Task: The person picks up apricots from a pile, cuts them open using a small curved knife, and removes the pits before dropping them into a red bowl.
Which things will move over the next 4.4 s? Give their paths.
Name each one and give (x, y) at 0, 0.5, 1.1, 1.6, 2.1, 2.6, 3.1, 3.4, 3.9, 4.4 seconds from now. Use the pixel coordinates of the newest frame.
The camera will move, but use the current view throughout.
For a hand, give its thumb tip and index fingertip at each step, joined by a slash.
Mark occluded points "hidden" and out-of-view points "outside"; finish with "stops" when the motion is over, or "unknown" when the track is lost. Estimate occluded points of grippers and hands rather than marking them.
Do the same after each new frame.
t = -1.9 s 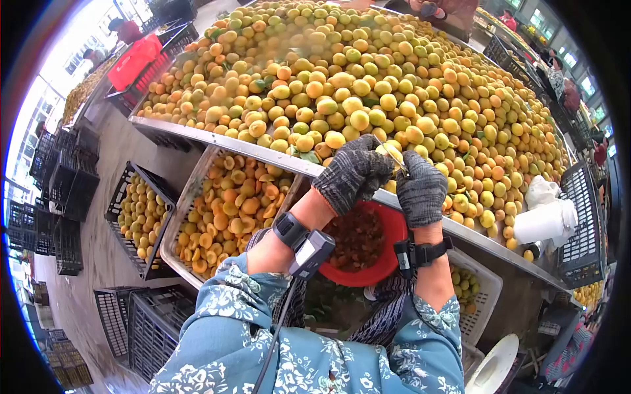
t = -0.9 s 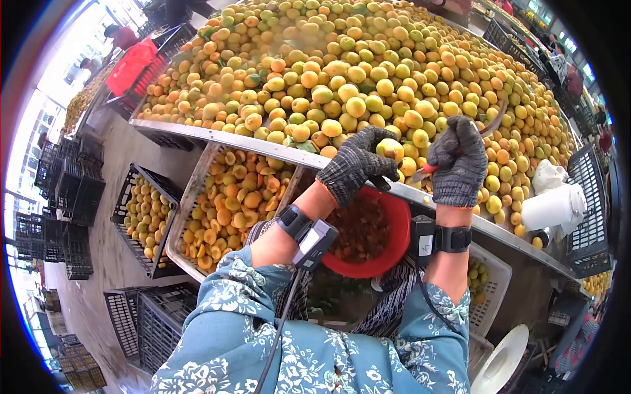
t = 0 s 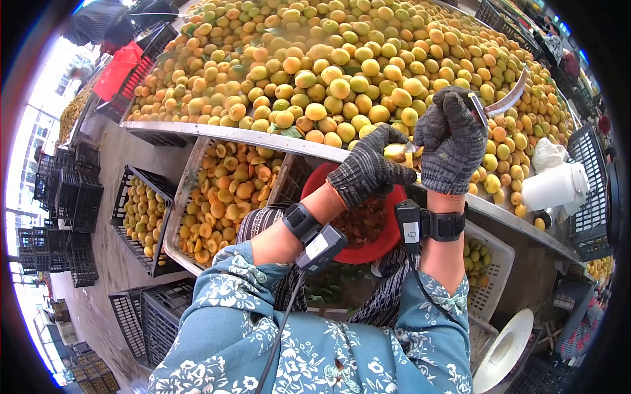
curved knife with red handle: (478, 114) (473, 113) (465, 110) (457, 111) (456, 115) (457, 116) (447, 104) (433, 100) (375, 119) (436, 106)
yellow-green apricot: (396, 154) (392, 152) (390, 156) (393, 160) (398, 163) (395, 155) (387, 160) (381, 159) (378, 160) (375, 161)
left hand: (414, 178)/(406, 148) (413, 182)/(408, 146) (406, 184)/(401, 148) (406, 182)/(402, 148) (397, 171)/(405, 149) (410, 174)/(404, 143) (386, 131)/(395, 146) (392, 165)/(396, 145) (387, 165)/(390, 149) (387, 169)/(396, 150)
right hand: (448, 94)/(438, 98) (442, 94)/(435, 99) (445, 97)/(435, 103) (439, 99)/(432, 111) (439, 99)/(437, 117) (446, 99)/(438, 110) (426, 94)/(419, 99) (402, 95)/(401, 98) (345, 124)/(351, 114) (405, 98)/(404, 105)

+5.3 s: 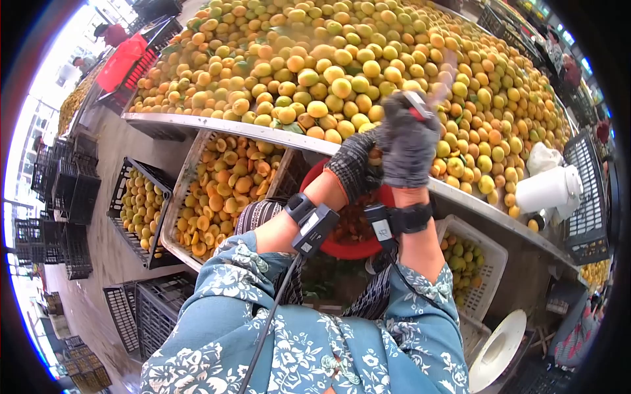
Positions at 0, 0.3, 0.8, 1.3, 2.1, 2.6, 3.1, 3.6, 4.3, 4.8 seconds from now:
curved knife with red handle: (418, 105) (468, 120) (503, 143) (499, 144) (456, 114) (404, 113) (408, 107) (407, 107) (402, 108) (390, 106)
greenish apricot: hidden hidden hidden hidden (333, 92) (284, 84) hidden hidden hidden hidden
left hand: (378, 128)/(385, 136) (378, 126)/(394, 134) (429, 149)/(426, 147) (303, 77)/(301, 75) (336, 99)/(336, 80) (296, 84)/(285, 68) (294, 119)/(295, 104) (312, 118)/(305, 103) (269, 96)/(265, 87) (284, 106)/(279, 94)
right hand: (389, 102)/(389, 104) (462, 103)/(451, 111) (496, 124)/(490, 131) (490, 127)/(484, 135) (438, 108)/(437, 114) (397, 113)/(396, 116) (399, 107)/(399, 113) (397, 110)/(397, 110) (393, 111)/(394, 114) (381, 111)/(384, 114)

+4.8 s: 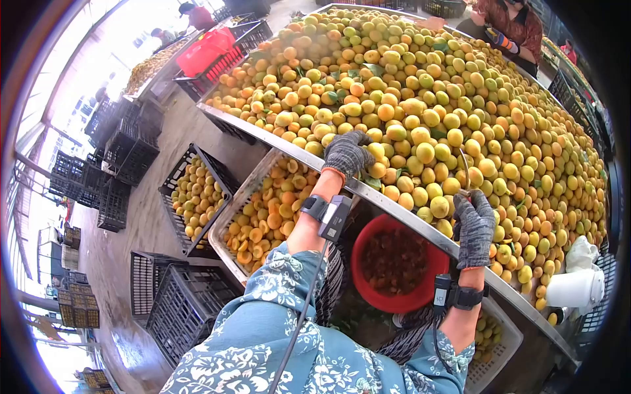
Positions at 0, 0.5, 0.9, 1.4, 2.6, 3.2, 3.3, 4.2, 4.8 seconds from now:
curved knife with red handle: (467, 192) (466, 187) (471, 193) (474, 179) (443, 173) (442, 175) (447, 171) (445, 174) (445, 185)
yellow-orange apricot: hidden hidden hidden (413, 113) (433, 148) (433, 146) (439, 151) (437, 158) (434, 148)
left hand: (369, 157)/(366, 142) (393, 137)/(390, 119) (385, 112)/(392, 102) (414, 121)/(409, 99) (432, 150)/(442, 141) (431, 140)/(441, 133) (434, 143)/(446, 140) (432, 150)/(438, 153) (422, 134)/(433, 137)
right hand: (459, 195)/(460, 198) (459, 192)/(458, 196) (465, 198)/(464, 201) (471, 180)/(467, 183) (441, 178)/(439, 177) (438, 180)/(440, 176) (440, 180)/(443, 173) (444, 186)/(446, 176) (440, 190)/(433, 194)

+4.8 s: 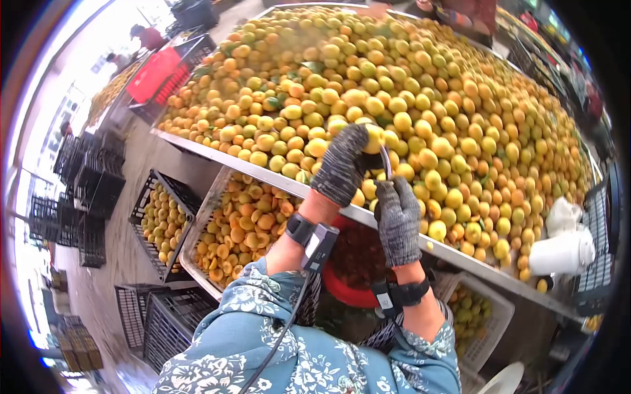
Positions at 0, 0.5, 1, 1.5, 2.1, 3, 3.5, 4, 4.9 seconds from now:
curved knife with red handle: (388, 176) (396, 164) (392, 171) (377, 172) (393, 169) (421, 164) (436, 163) (449, 166) (501, 166)
yellow-orange apricot: (372, 139) (392, 160) (386, 155) (378, 160) (387, 160) (392, 173) (405, 178) (404, 179) (413, 192)
left hand: (355, 127)/(370, 128) (385, 154)/(395, 147) (369, 143)/(383, 144) (374, 146)/(381, 149) (387, 147)/(390, 149) (393, 167)/(396, 163) (410, 192)/(412, 163) (395, 169)/(409, 160) (422, 200)/(425, 186)
right hand: (382, 182)/(377, 187) (389, 179)/(385, 182) (382, 179)/(389, 165) (375, 183)/(385, 171) (380, 182)/(390, 174) (401, 171)/(409, 155) (412, 175)/(415, 160) (434, 180)/(426, 155) (491, 158)/(479, 152)

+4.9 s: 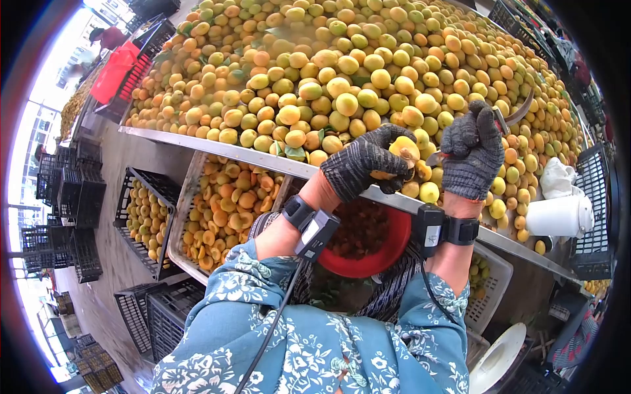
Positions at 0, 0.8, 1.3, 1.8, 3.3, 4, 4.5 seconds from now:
curved knife with red handle: (499, 123) (484, 124) (492, 126) (489, 132) (498, 127) (490, 131) (500, 136)
yellow-orange apricot: (400, 155) (410, 159) stops
left hand: (412, 163)/(413, 147) (423, 177)/(423, 156) (422, 183)/(424, 146) (427, 188)/(419, 146) (418, 173)/(423, 151) (416, 179)/(420, 163) (416, 174)/(419, 153)
right hand: (488, 114)/(473, 107) (451, 112)/(451, 108) (470, 111)/(462, 109) (482, 117)/(470, 115) (478, 112)/(468, 104) (454, 120)/(454, 111) (472, 122)/(469, 114)

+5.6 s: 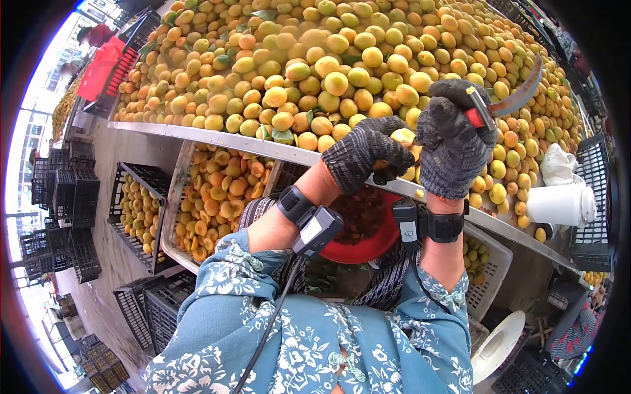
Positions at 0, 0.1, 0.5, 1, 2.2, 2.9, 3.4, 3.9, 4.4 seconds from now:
curved knife with red handle: (480, 112) (485, 109) (454, 109) (493, 112) (487, 112) (485, 112) (474, 105) (450, 106) (423, 118)
yellow-orange apricot: (403, 142) (402, 141) (397, 139) (402, 141) (399, 137) (403, 150) (400, 155) (390, 142) (375, 133)
left hand: (411, 160)/(409, 149) (409, 168)/(409, 151) (408, 160)/(407, 148) (390, 177)/(403, 160) (405, 160)/(411, 137) (392, 177)/(402, 167) (383, 170)/(387, 173) (378, 166)/(380, 166) (386, 139)/(395, 123)
right hand: (440, 94)/(446, 83) (441, 97)/(446, 86) (421, 102)/(419, 85) (449, 99)/(450, 89) (445, 98)/(445, 89) (442, 100)/(440, 89) (461, 93)/(443, 87) (420, 118)/(418, 103) (397, 122)/(401, 115)

